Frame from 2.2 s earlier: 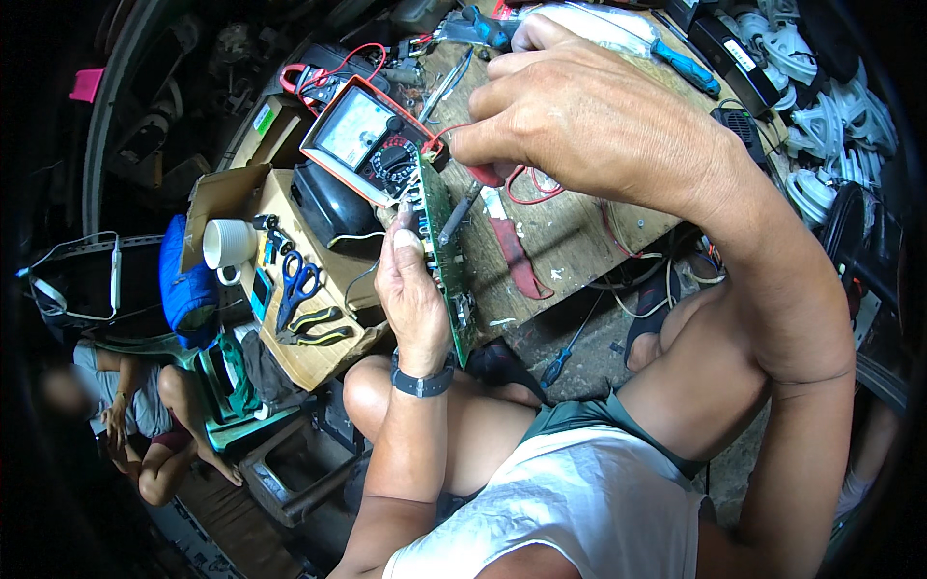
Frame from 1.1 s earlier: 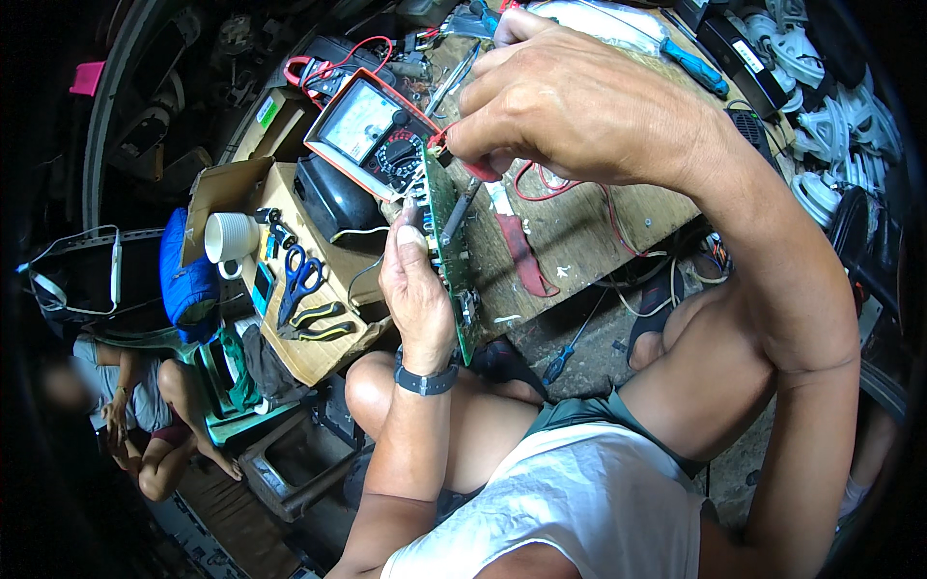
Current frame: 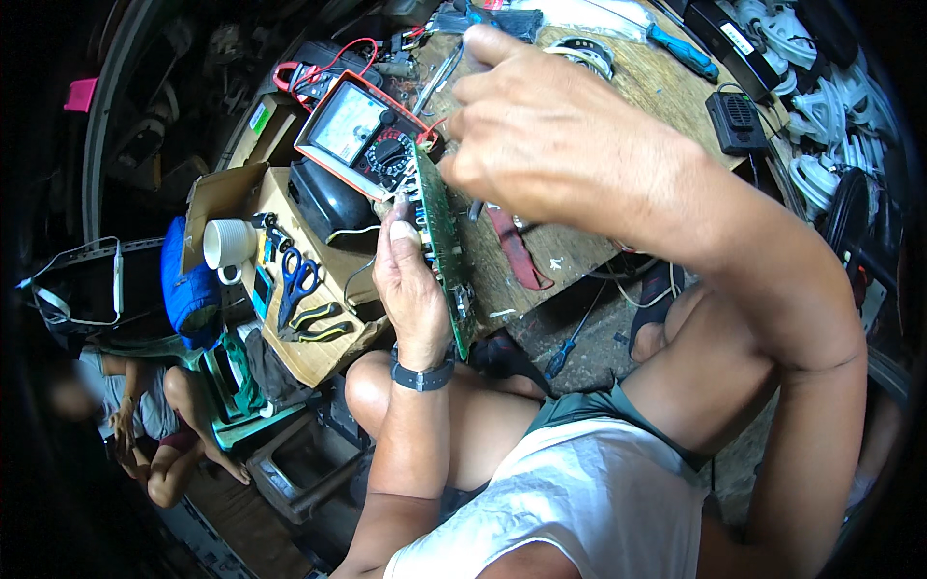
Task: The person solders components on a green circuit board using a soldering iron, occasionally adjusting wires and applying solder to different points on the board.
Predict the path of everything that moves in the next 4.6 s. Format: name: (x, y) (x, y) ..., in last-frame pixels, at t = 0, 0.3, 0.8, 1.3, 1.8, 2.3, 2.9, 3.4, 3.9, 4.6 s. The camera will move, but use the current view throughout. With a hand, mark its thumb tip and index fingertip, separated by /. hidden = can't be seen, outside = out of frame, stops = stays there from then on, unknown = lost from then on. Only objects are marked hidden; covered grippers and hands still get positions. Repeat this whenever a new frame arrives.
red-handled soldering iron: (490, 185) (474, 176) (468, 168) (465, 167) (462, 156) (467, 154) (452, 153) (450, 154) (457, 155) (471, 190)
right hand: (484, 174)/(484, 166) (521, 166)/(496, 158) (500, 158)/(486, 164) (493, 160)/(476, 161) (475, 141)/(473, 148) (485, 142)/(474, 142) (462, 143)/(466, 151) (453, 142)/(457, 143) (455, 145)/(461, 143) (473, 156)/(478, 149)

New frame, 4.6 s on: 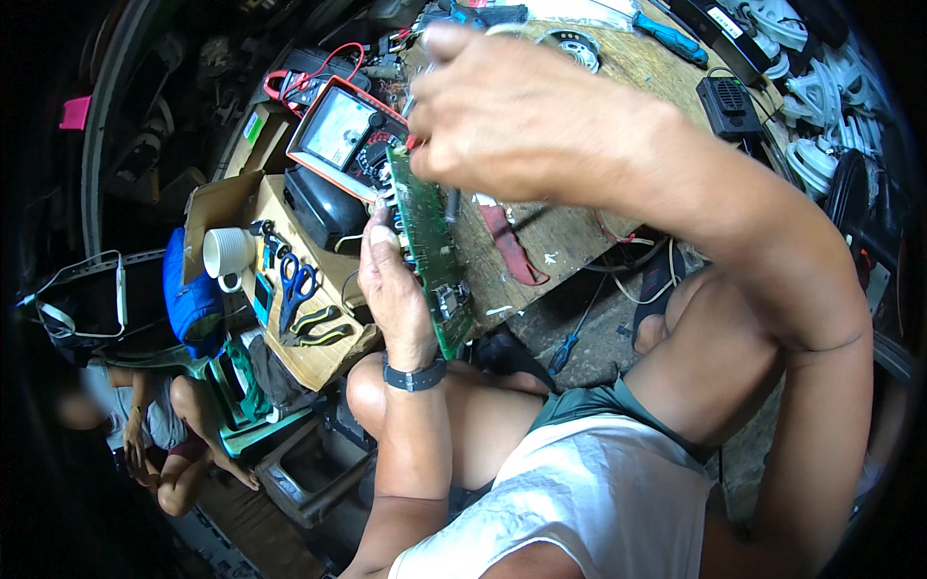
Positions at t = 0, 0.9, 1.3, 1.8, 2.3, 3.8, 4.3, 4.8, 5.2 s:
red-handled soldering iron: (455, 188) (489, 170) (516, 257) (488, 298) (484, 299) (494, 297) stops
right hand: (455, 154)/(460, 148) (511, 164)/(492, 148) (537, 260)/(528, 242) (503, 307)/(500, 290) (500, 308)/(493, 293) (506, 306)/(506, 291) (508, 302)/(504, 296) (507, 305)/(499, 296) (507, 303)/(502, 289)

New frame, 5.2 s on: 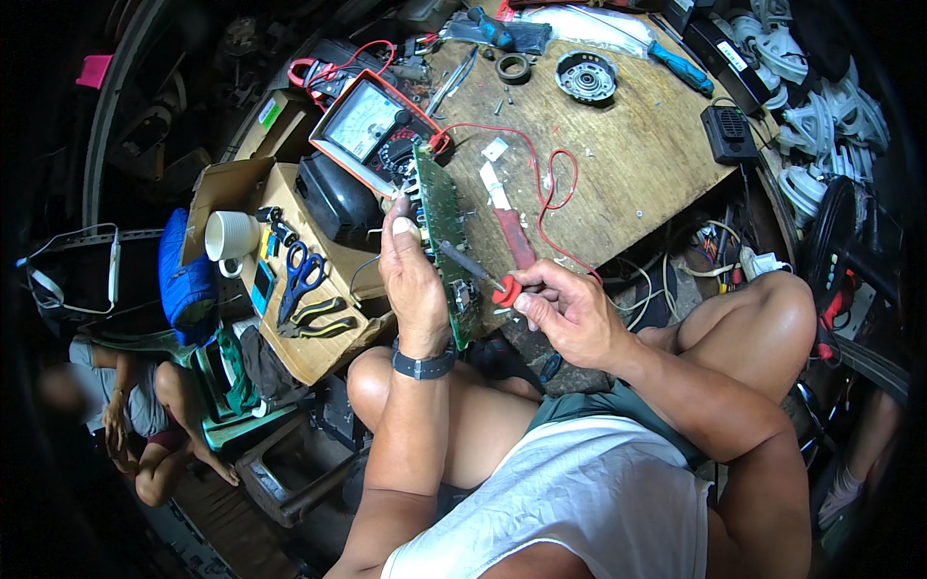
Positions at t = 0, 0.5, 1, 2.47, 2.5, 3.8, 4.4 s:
red-handled soldering iron: (507, 292) (510, 299) (511, 298) (553, 224) (548, 214) (492, 165) (497, 160)
right hand: (520, 300)/(515, 287) (520, 307)/(517, 304) (520, 304)/(520, 300) (592, 221)/(562, 204) (590, 209)/(556, 194) (528, 155)/(482, 153) (528, 154)/(478, 146)

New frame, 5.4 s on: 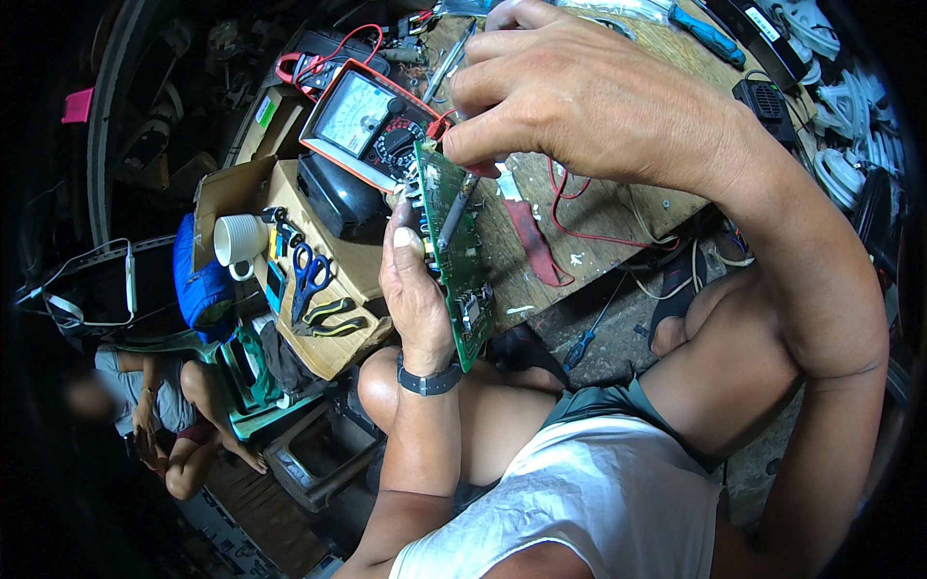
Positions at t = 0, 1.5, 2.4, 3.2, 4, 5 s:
red-handled soldering iron: (481, 162) (491, 159) (521, 153) (486, 168) (478, 169) (456, 158)
left hand: (398, 230)/(413, 195) (405, 229)/(418, 193) (423, 224)/(427, 192) (390, 229)/(409, 191) stops
right hand: (505, 155)/(461, 150) (534, 151)/(492, 159) (568, 157)/(506, 134) (532, 166)/(487, 151) (499, 169)/(490, 155) (472, 147)/(475, 147)

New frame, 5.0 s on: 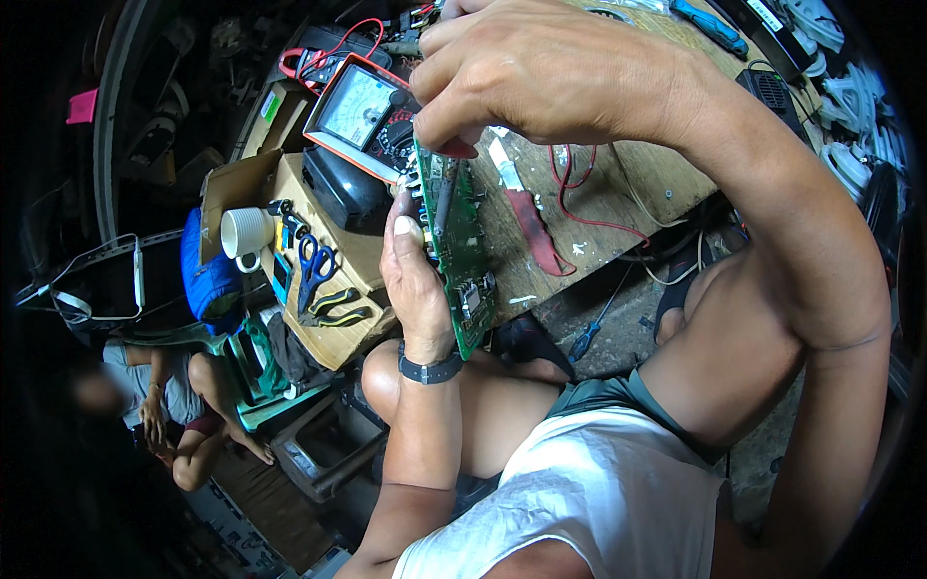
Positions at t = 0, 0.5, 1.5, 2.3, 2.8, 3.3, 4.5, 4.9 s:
red-handled soldering iron: (455, 146) (464, 146) (463, 181) (511, 162) (496, 206) (501, 201) (649, 91) (663, 137)
left hand: (396, 220)/(412, 185) (405, 217)/(419, 185) (410, 215)/(420, 181) (379, 224)/(393, 186) (369, 228)/(397, 188) (371, 228)/(398, 190) (390, 234)/(400, 199) (398, 222)/(411, 190)
right hand: (470, 136)/(474, 136) (463, 147)/(467, 148) (494, 173)/(445, 161) (556, 151)/(507, 134) (548, 218)/(507, 181) (521, 198)/(507, 181) (695, 129)/(645, 88) (696, 179)/(659, 147)

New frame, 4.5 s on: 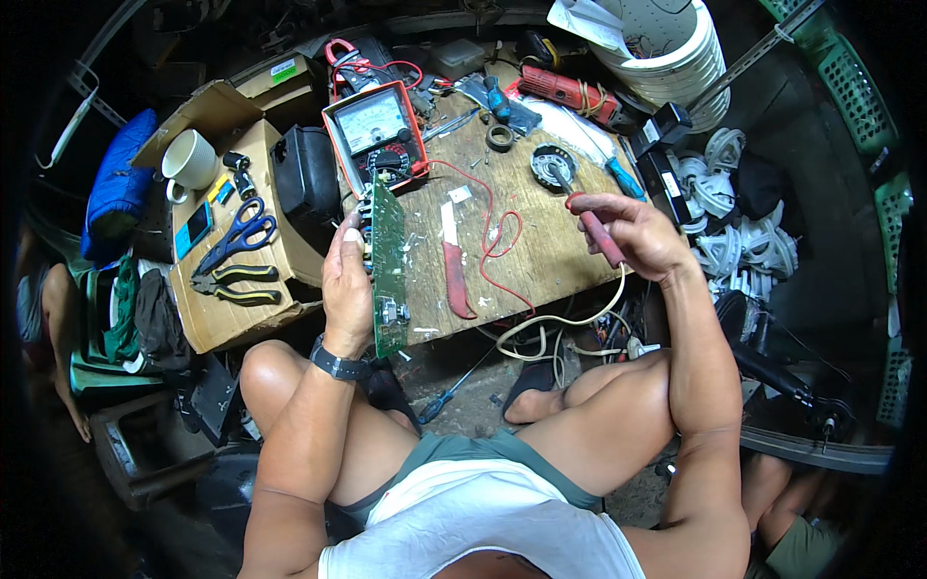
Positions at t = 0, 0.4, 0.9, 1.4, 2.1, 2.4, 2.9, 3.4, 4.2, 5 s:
green circuit board: (388, 266) (394, 257) (396, 258) (393, 264) (395, 268) (395, 267) (399, 265) (405, 264) (412, 264) (401, 264)
red-handled soldering iron: (579, 207) (573, 239) (630, 206) (475, 236) (462, 251) (465, 256) (466, 263) (458, 265) (461, 269) (476, 225)
left hand: (353, 229)/(365, 209) (362, 224)/(373, 207) (366, 224)/(376, 206) (357, 228)/(373, 208) (363, 230)/(379, 213) (367, 230)/(379, 211) (374, 231)/(383, 213) (380, 232)/(391, 215) (388, 231)/(394, 213) (368, 224)/(381, 205)
right hand: (600, 236)/(577, 205) (585, 271)/(568, 244) (615, 226)/(610, 194) (501, 255)/(492, 237) (489, 273)/(485, 253) (491, 278)/(488, 254) (491, 290)/(486, 267) (472, 294)/(472, 261) (472, 297)/(480, 268) (504, 226)/(502, 203)

